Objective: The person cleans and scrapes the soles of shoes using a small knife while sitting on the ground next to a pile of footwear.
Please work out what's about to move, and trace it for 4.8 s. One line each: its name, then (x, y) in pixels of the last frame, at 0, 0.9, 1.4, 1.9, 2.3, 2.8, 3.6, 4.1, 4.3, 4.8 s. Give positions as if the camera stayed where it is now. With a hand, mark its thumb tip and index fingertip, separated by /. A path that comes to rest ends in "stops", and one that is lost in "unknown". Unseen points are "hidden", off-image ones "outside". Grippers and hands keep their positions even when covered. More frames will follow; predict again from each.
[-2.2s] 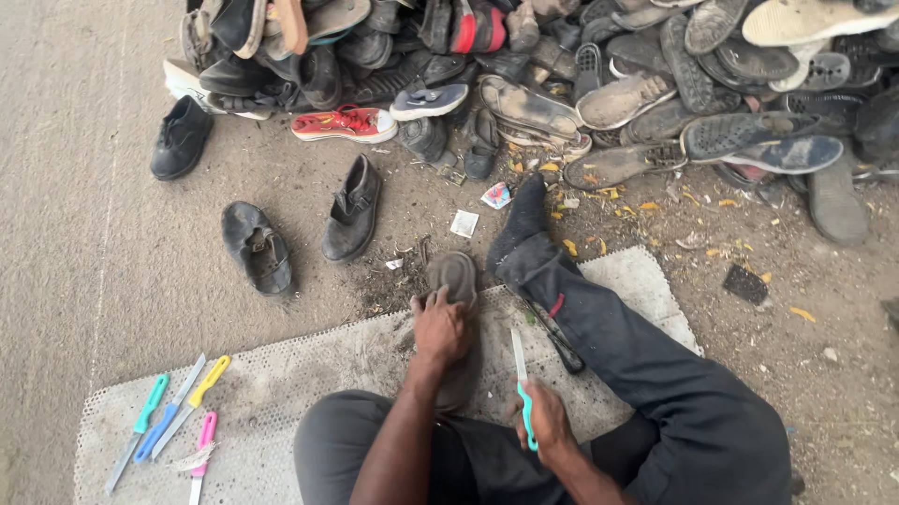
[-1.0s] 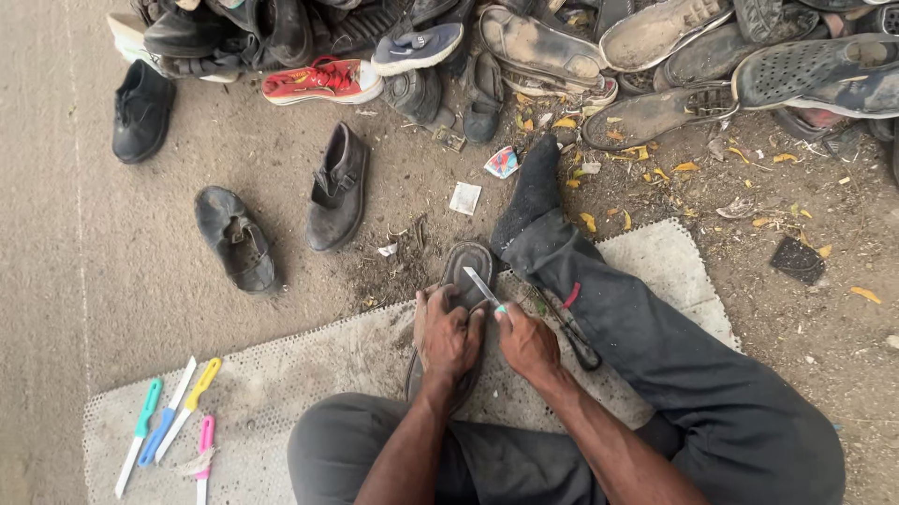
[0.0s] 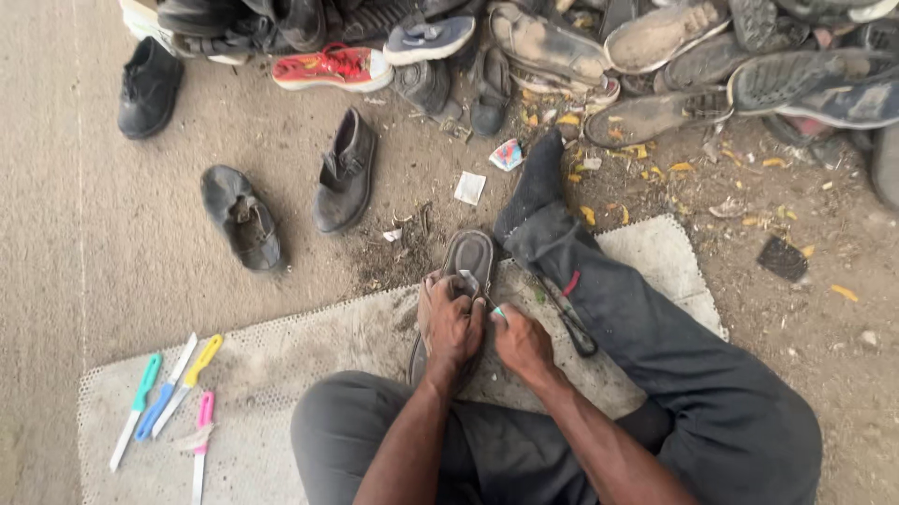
teal-handled knife: (493, 307) (493, 373) (499, 364) (448, 274) (459, 314) (455, 335) (438, 326) (440, 329) (462, 367) (477, 343)
dark brown shoe sole: (457, 310) (460, 310) (457, 318) (459, 310) (462, 311) (461, 303) (450, 295) (450, 285) (455, 291) (467, 263)
brown leather shoe upper: hidden hidden hidden hidden hidden hidden hidden hidden (424, 326) (420, 307)
left hand: (481, 301)/(474, 306) (442, 277)/(442, 282) (431, 294)/(420, 281) (430, 287)/(429, 291) (432, 286)/(430, 294) (424, 289)/(421, 292) (410, 295)/(414, 300) (405, 292)/(403, 305) (393, 283)/(398, 289) (393, 279)/(401, 276)
right hand: (498, 319)/(503, 316) (495, 384)/(501, 382) (500, 373)/(504, 362) (456, 282)/(449, 262) (464, 325)/(463, 297) (467, 348)/(459, 306) (448, 335)/(439, 321) (452, 347)/(441, 331) (473, 375)/(457, 344) (482, 357)/(480, 326)

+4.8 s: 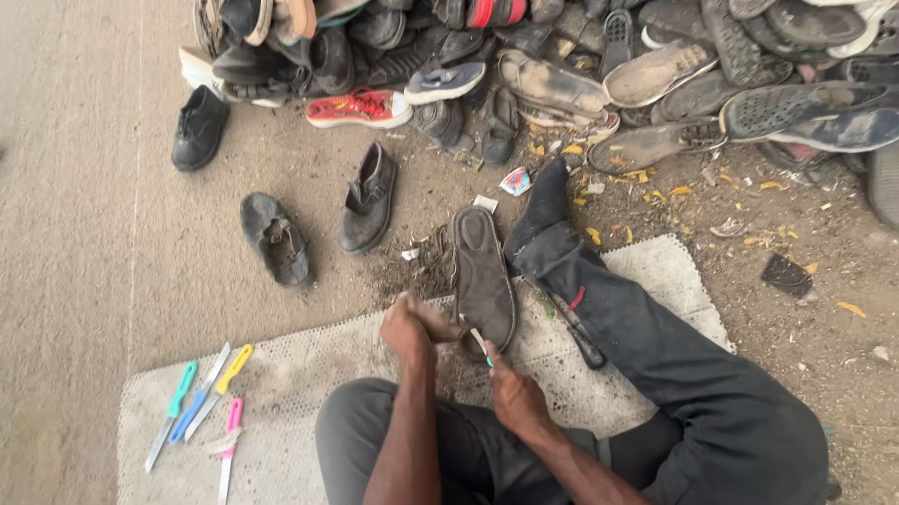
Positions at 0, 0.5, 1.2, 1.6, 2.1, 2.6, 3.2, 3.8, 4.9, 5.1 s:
teal-handled knife: (489, 359) (500, 341) (498, 344) (505, 352) (495, 342) (494, 347) (502, 357) (493, 347) (499, 353) (494, 342)
dark brown shoe sole: (482, 282) (489, 275) (486, 272) (487, 275) (490, 269) (495, 266) (493, 268) stops
brown leather shoe upper: (435, 323) (433, 350) (429, 355) (433, 340) (437, 314) (437, 303) (434, 297) (430, 289) (463, 270) (440, 269)
left hand: (412, 295)/(419, 293) (469, 332)/(466, 322) (479, 336)/(473, 333) (478, 329)/(482, 304) (476, 323)/(490, 290) (480, 314)/(479, 298) (479, 318)/(486, 289) (466, 331)/(488, 281) (494, 316)/(487, 301) (488, 316)/(480, 315)
right hand: (494, 373)/(493, 343) (502, 361)/(504, 328) (503, 357)/(500, 330) (511, 369)/(511, 343) (500, 353)/(495, 327) (502, 360)/(497, 347) (517, 391)/(510, 348) (492, 356)/(491, 326) (503, 368)/(500, 334) (499, 356)/(494, 328)

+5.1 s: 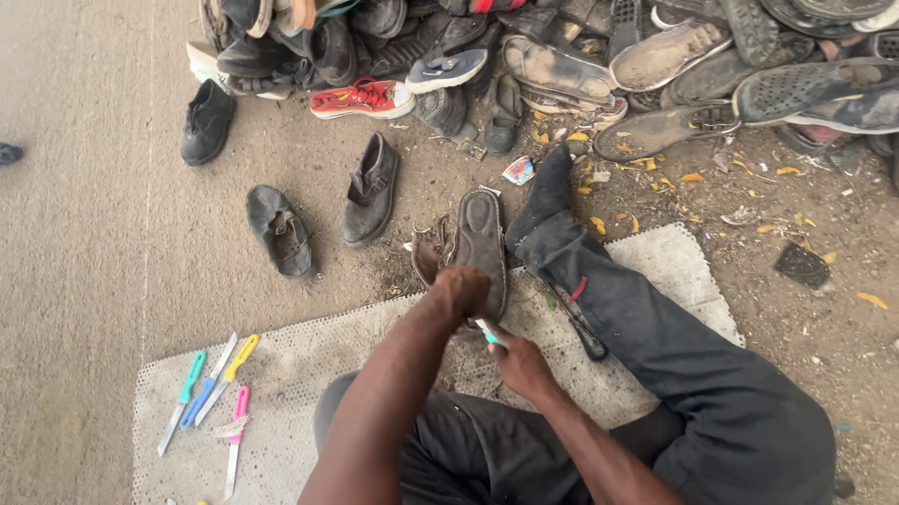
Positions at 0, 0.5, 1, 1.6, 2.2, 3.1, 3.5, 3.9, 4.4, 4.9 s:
teal-handled knife: (489, 334) (465, 357) (542, 366) (546, 323) (531, 325) (555, 302) (570, 302) (555, 303) (558, 304) (530, 310)
dark brown shoe sole: (479, 258) (482, 259) (477, 261) (476, 251) (464, 283) (469, 272) (451, 328) (481, 342) (445, 336) (398, 321)
brown leather shoe upper: (433, 261) (429, 258) (415, 218) hidden hidden hidden hidden hidden hidden hidden
left hand: (481, 308)/(474, 307) (474, 300)/(472, 301) (390, 217)/(394, 214) (475, 305)/(447, 317) (460, 307)/(444, 300) (472, 300)/(468, 289) (375, 303)/(383, 299) (429, 335)/(408, 331) (394, 332)/(368, 322) (393, 303)/(362, 314)
right hand: (493, 348)/(489, 320) (475, 372)/(466, 344) (551, 379)/(542, 354) (546, 336)/(549, 325) (532, 336)/(537, 328) (541, 317)/(540, 320) (559, 308)/(553, 316) (535, 326)/(564, 310) (530, 317)/(546, 319) (515, 325)/(530, 320)

